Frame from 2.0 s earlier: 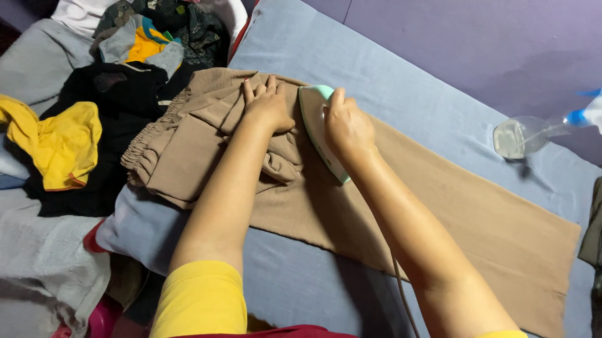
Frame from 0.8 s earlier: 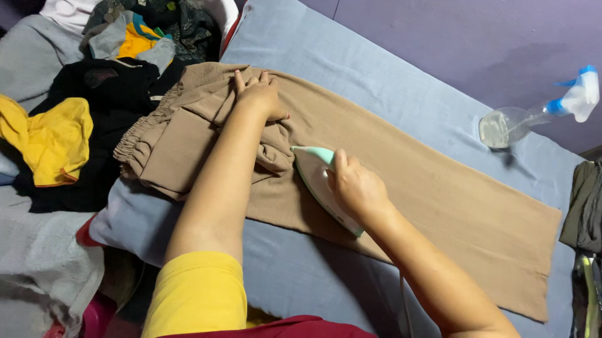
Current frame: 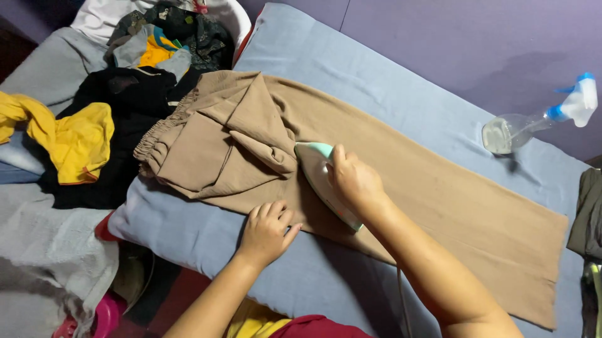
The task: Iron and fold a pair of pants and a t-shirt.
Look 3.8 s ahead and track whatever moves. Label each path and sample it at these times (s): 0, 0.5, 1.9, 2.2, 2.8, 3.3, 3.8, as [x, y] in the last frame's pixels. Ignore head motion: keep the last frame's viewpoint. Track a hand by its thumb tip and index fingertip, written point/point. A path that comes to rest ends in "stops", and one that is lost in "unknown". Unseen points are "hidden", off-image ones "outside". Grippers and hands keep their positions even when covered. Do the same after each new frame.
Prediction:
tan pants: [381, 169] [381, 169] [381, 169] [372, 203] [359, 201] [366, 200] [378, 208]
white and mint green iron: [329, 183] [361, 217] [564, 180] [581, 183] stops
left hand: [299, 227]/[290, 214] [325, 211]/[316, 188] [318, 197]/[315, 186] [243, 133]/[220, 130] [350, 148]/[351, 140] [237, 136]/[219, 123] [244, 95]/[237, 92]
right hand: [329, 169]/[342, 157] [367, 210]/[380, 199] [591, 198]/[582, 199] [549, 247]/[552, 242] [529, 316]/[556, 313] [503, 298]/[499, 292] [487, 305]/[485, 296]

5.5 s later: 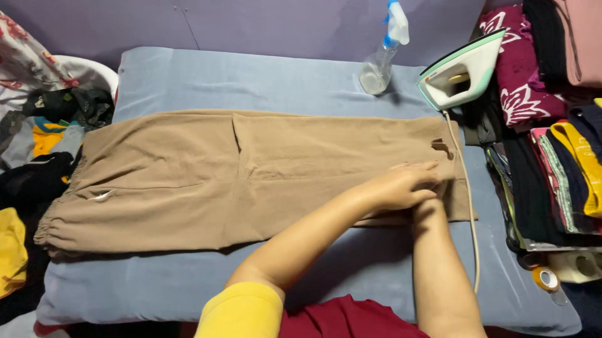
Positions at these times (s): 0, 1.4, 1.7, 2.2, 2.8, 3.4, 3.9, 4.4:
tan pants: [254, 178] [257, 175] [250, 178] [252, 174] [252, 170] [251, 165] [247, 168] [243, 167]
left hand: [427, 195]/[433, 179] [336, 164]/[317, 135] [318, 155]/[294, 131] [315, 172]/[297, 145] [311, 229]/[308, 199] [312, 191]/[304, 181] [232, 111]/[226, 108] [245, 116]/[228, 107]
right hand: [425, 176]/[436, 173] [444, 131]/[445, 120] [452, 128]/[456, 124] [449, 192]/[459, 184] [463, 207]/[466, 207] [403, 216]/[395, 218] [423, 199]/[419, 191] [429, 167]/[424, 158]

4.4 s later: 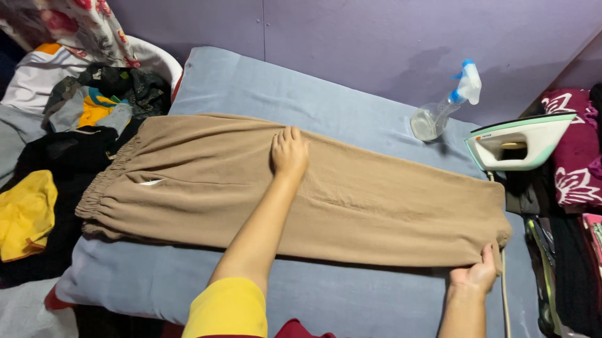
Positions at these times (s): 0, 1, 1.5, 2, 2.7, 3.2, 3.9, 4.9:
tan pants: [303, 197] [216, 185] [231, 183] [226, 181] [229, 183] [236, 173] [338, 180] [342, 219]
left hand: [310, 143]/[296, 131] [123, 131]/[176, 123] [170, 140]/[156, 123] [328, 157]/[319, 132] [314, 139]/[312, 129] [283, 201]/[279, 177] [251, 182]/[236, 158] [250, 155]/[232, 153]
right hand: [486, 242]/[479, 231] [283, 223]/[286, 196] [327, 204]/[342, 191] [321, 222]/[318, 211] [308, 192]/[305, 184] [334, 188]/[323, 162] [464, 220]/[460, 180] [444, 199]/[446, 205]

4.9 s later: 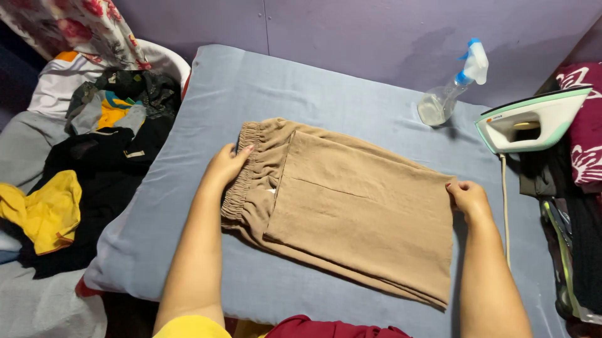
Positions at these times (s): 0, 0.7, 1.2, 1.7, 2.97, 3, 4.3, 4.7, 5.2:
tan pants: [343, 207] [343, 195] [345, 194] [350, 198] [352, 196] [353, 196] [343, 197] [348, 198] [350, 198]
left hand: [249, 147]/[233, 147] [249, 171]/[233, 170] [242, 202]/[224, 178] [308, 165]/[284, 159] [266, 182]/[262, 180] [266, 180]/[262, 178] [260, 157]/[247, 152] stops
right hand: [449, 183]/[451, 188] [399, 201]/[406, 188] [308, 237]/[309, 218] [331, 219]/[328, 213] [331, 243]/[335, 221] [336, 236]/[338, 217] [353, 199]/[362, 199] [462, 162]/[474, 158] [522, 138]/[541, 132]

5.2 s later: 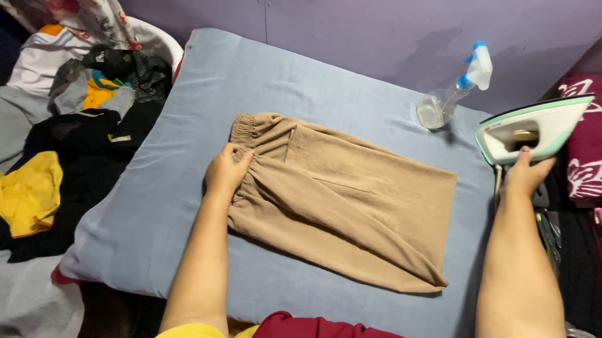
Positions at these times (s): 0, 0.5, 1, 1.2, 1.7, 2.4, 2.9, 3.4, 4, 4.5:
tan pants: [343, 199] [327, 194] [343, 176] [347, 172] [332, 190] [343, 193] [341, 192] [342, 191] [337, 195] [339, 200]
white and mint green iron: [530, 131] [351, 220] [272, 203] [291, 209] [353, 243] [251, 243] [329, 271] [275, 242] [337, 294] [395, 228]
right hand: [523, 150]/[543, 146] [389, 208]/[396, 189] [293, 178]/[306, 172] [312, 185]/[326, 180] [375, 222]/[391, 221] [274, 226]/[285, 217] [353, 257]/[365, 247] [289, 230]/[301, 226] [361, 272]/[370, 258] [407, 196]/[421, 192]

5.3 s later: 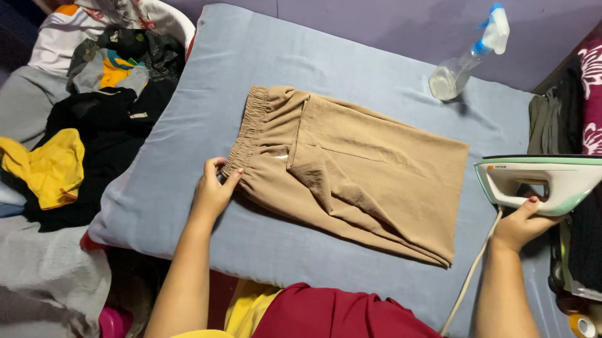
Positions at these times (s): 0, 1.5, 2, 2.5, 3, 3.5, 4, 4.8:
white and mint green iron: [536, 184] [542, 183] [542, 183] [542, 183] [542, 183] [542, 183] [542, 183] [544, 172]
left hand: [239, 173]/[226, 162] [321, 116]/[298, 108] [306, 95]/[294, 88] [290, 106]/[283, 92] [338, 132]/[320, 105] [342, 161]/[330, 125] [336, 169]/[324, 133] [342, 135]/[331, 109]
right hand: [535, 203]/[565, 200] [309, 203]/[311, 183] [294, 201]/[284, 178] [274, 211]/[270, 191] [384, 167]/[387, 159] [428, 167]/[447, 151] [424, 210]/[450, 193] [538, 194]/[569, 193]

